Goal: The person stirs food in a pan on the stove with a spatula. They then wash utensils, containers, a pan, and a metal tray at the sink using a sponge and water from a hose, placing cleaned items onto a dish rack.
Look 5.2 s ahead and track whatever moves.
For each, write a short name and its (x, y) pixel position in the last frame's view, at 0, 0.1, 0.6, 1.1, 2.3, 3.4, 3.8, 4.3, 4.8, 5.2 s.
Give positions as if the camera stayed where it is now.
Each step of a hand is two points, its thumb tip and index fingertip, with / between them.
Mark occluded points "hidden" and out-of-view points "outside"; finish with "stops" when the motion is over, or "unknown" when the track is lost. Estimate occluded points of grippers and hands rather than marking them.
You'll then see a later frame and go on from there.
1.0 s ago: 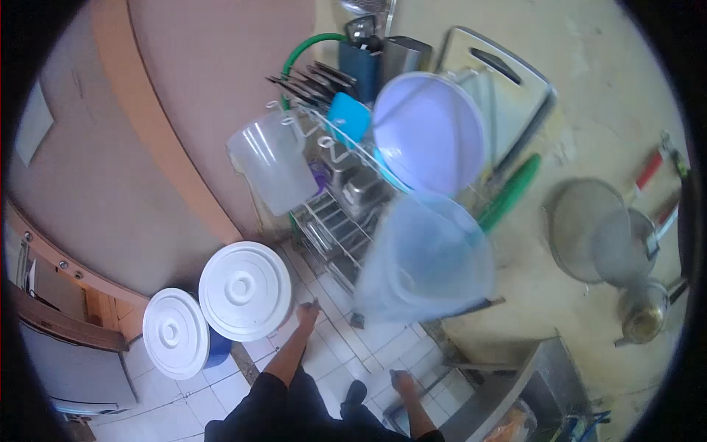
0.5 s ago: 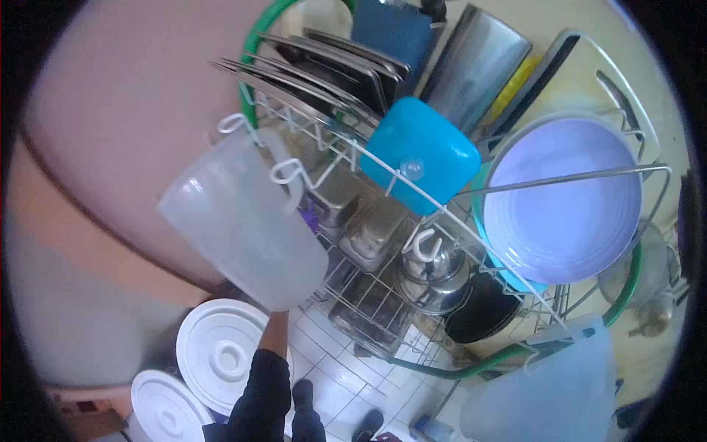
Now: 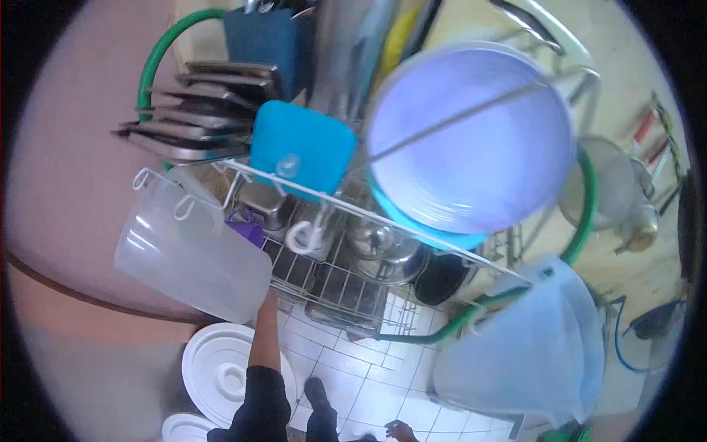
rectangular metal tray: (294, 272) (288, 278) (347, 426) outside (592, 360) (599, 358) stops
blue water hose: (619, 326) (619, 326) (619, 326) (619, 326) (633, 266) (632, 286) (634, 296) (642, 316) (642, 315) (641, 306)
left hand: (248, 287)/(247, 284) (233, 290)/(240, 282) (301, 439)/(315, 431) outside (596, 359)/(591, 356) (610, 341)/(603, 342) (603, 342)/(598, 344) (608, 343)/(604, 340) (609, 345)/(607, 339) (604, 353)/(609, 344)
right hand: (387, 428)/(386, 425) (388, 428)/(386, 426) outside outside (625, 335)/(624, 332) (624, 334)/(617, 337) (624, 334)/(619, 334) (628, 345)/(622, 347) (623, 346)/(618, 348) (614, 340)/(611, 342)

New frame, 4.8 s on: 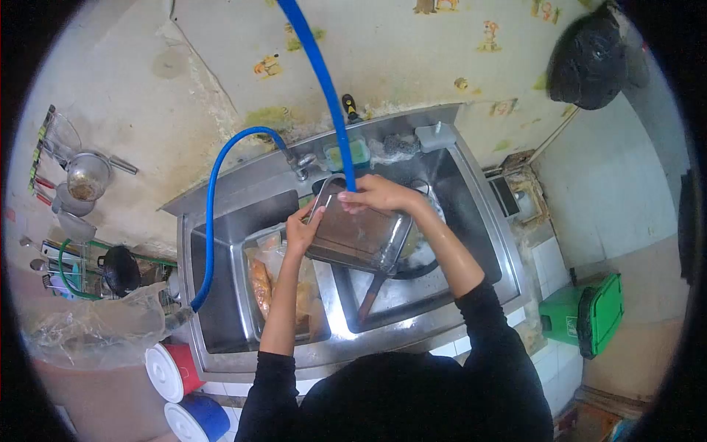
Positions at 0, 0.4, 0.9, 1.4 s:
rectangular metal tray: (358, 229) (376, 229) (378, 233) (423, 258)
blue water hose: (328, 88) (289, 86) (298, 52) (300, 53)
left hand: (323, 211)/(317, 200) (362, 220)/(358, 198) (356, 223)/(377, 208) (389, 260)/(425, 261)
right hand: (344, 194)/(348, 204) (306, 201)/(315, 204) (333, 186)/(343, 188) (494, 269)/(493, 264)

